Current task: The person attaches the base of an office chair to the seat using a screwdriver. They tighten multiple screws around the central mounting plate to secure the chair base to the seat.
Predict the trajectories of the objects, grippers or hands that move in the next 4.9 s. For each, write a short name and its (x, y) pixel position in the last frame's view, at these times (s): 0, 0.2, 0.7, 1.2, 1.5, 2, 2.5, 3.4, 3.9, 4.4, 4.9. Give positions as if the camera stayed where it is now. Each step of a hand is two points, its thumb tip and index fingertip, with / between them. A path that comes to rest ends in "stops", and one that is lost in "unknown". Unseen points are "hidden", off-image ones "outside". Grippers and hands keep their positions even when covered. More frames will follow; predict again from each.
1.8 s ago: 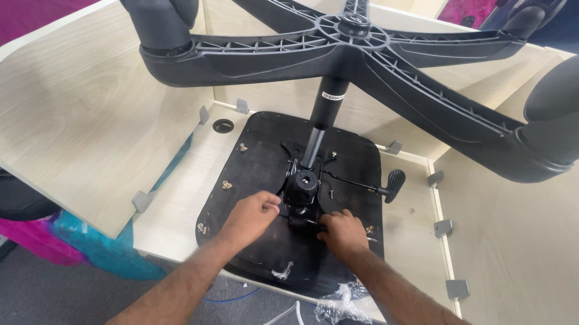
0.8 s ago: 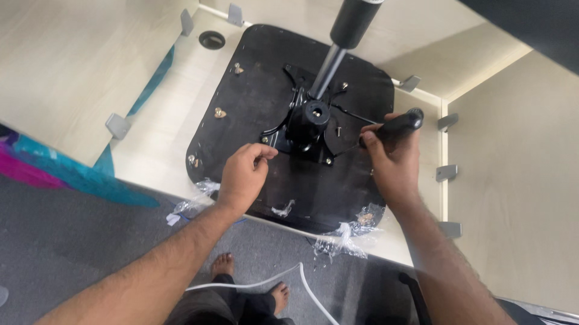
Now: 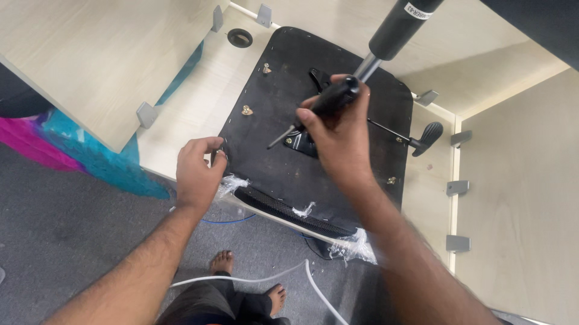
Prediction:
black-handled screwdriver: (321, 106) (277, 103) (271, 96) (246, 98) (244, 108) (227, 105) (220, 118) (233, 137) (227, 133) stops
left hand: (222, 154)/(220, 142) (237, 162)/(223, 152) (234, 160)/(222, 159) (231, 162)/(226, 150) (232, 159)/(229, 153) (230, 160)/(229, 153) (232, 160)/(231, 156) (231, 154)/(231, 149) (225, 154)/(226, 149) (228, 156)/(229, 152) (226, 158)/(225, 153)
right hand: (306, 113)/(334, 85) (260, 109)/(286, 72) (257, 100)/(279, 69) (231, 107)/(255, 59) (233, 118)/(251, 75) (220, 108)/(228, 52) (206, 120)/(204, 91) (232, 133)/(224, 110) (223, 130)/(228, 105) (220, 128)/(220, 113) (223, 135)/(226, 110)

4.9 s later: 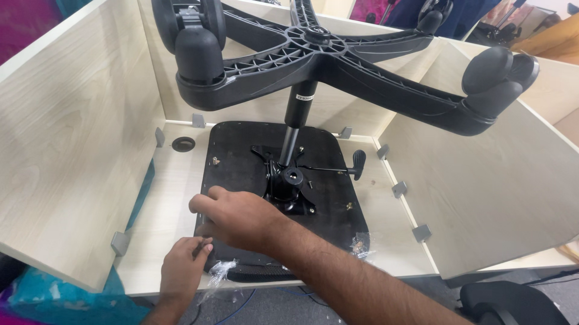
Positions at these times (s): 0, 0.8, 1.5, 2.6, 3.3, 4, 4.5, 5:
right hand: (205, 228)/(199, 207) (209, 225)/(200, 199) (205, 215)/(187, 201) (207, 228)/(198, 198) (196, 227)/(194, 204) (198, 228)/(184, 202) (204, 218)/(190, 202) (195, 224)/(194, 198)

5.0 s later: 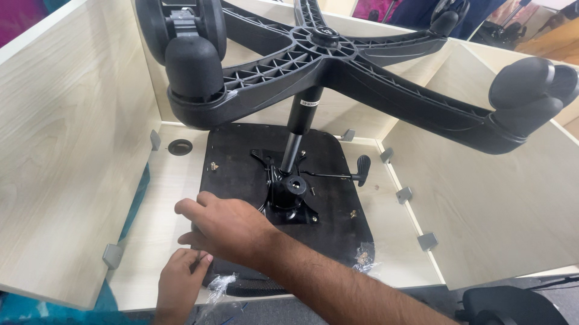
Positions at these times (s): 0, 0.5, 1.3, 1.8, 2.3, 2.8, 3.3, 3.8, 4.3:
right hand: (189, 241)/(187, 212) (186, 236)/(177, 211) (185, 239)/(177, 213) (193, 237)/(182, 212) (200, 235)/(180, 205) (195, 227)/(179, 197) (190, 237)/(174, 191) (197, 240)/(173, 210) (197, 238)/(185, 206)

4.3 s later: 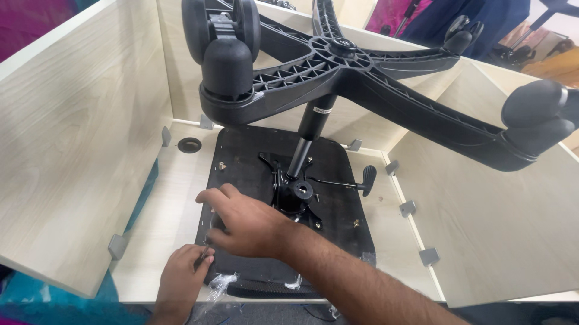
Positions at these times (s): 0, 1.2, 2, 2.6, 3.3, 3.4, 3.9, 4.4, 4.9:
right hand: (211, 232)/(201, 199) (213, 235)/(219, 208) (209, 233)/(209, 201) (201, 237)/(209, 209) (208, 229)/(198, 205) (211, 230)/(210, 204) (212, 234)/(212, 204) (201, 237)/(198, 206) (197, 234)/(195, 208)

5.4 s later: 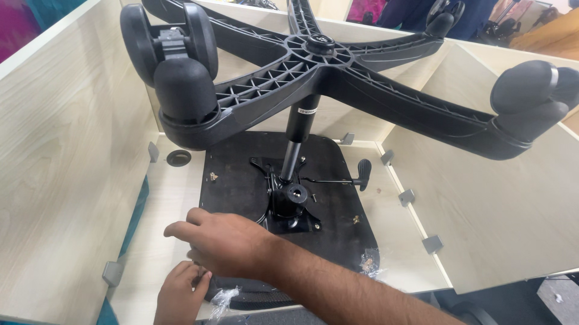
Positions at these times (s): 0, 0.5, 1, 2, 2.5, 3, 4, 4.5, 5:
left hand: (209, 274)/(203, 273) (209, 274)/(208, 271) (210, 274)/(209, 269) (204, 275)/(204, 267) (198, 276)/(196, 267) (194, 276)/(193, 270) (197, 277)/(191, 275) (200, 267)/(194, 265) (203, 271)/(192, 280)
right hand: (189, 257)/(165, 230) (200, 245)/(179, 218) (202, 247)/(181, 219) (204, 249)/(189, 218) (204, 248)/(186, 223) (208, 251)/(186, 225) (195, 256)/(192, 224) (205, 248)/(176, 227) (197, 262)/(183, 237)

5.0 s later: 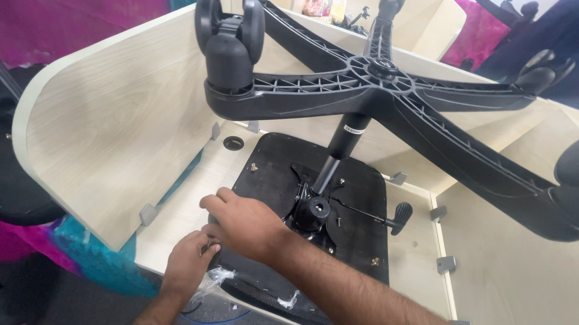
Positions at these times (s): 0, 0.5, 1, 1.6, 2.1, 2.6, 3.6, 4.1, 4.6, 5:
black-handled screwdriver: (214, 222) (218, 223) (218, 221) (221, 222) (222, 222) (223, 222) (220, 223) (258, 244) (319, 275) (346, 296)
black office chair seat with wheeled base: (326, 175) (326, 175) (326, 175) (326, 175) (326, 175) (326, 175) (326, 175) (330, 179) (349, 180) (358, 188)
small metal screw: hidden hidden hidden (202, 254) (201, 255) (201, 255) (202, 251) (249, 285) (295, 318) outside
left hand: (218, 247)/(207, 251) (217, 249)/(214, 245) (218, 251)/(219, 245) (215, 249)/(217, 241) (215, 249)/(212, 242) (215, 248)/(215, 239) (218, 249)/(214, 243) (247, 276)/(241, 273) outside/(290, 311) (357, 184)/(337, 147)
right hand: (211, 230)/(208, 205) (224, 226)/(209, 203) (218, 224)/(203, 192) (224, 218)/(219, 203) (221, 225)/(227, 207) (218, 223)/(222, 199) (226, 225)/(215, 199) (263, 244)/(259, 227) (320, 273)/(324, 253) (348, 293)/(356, 266)

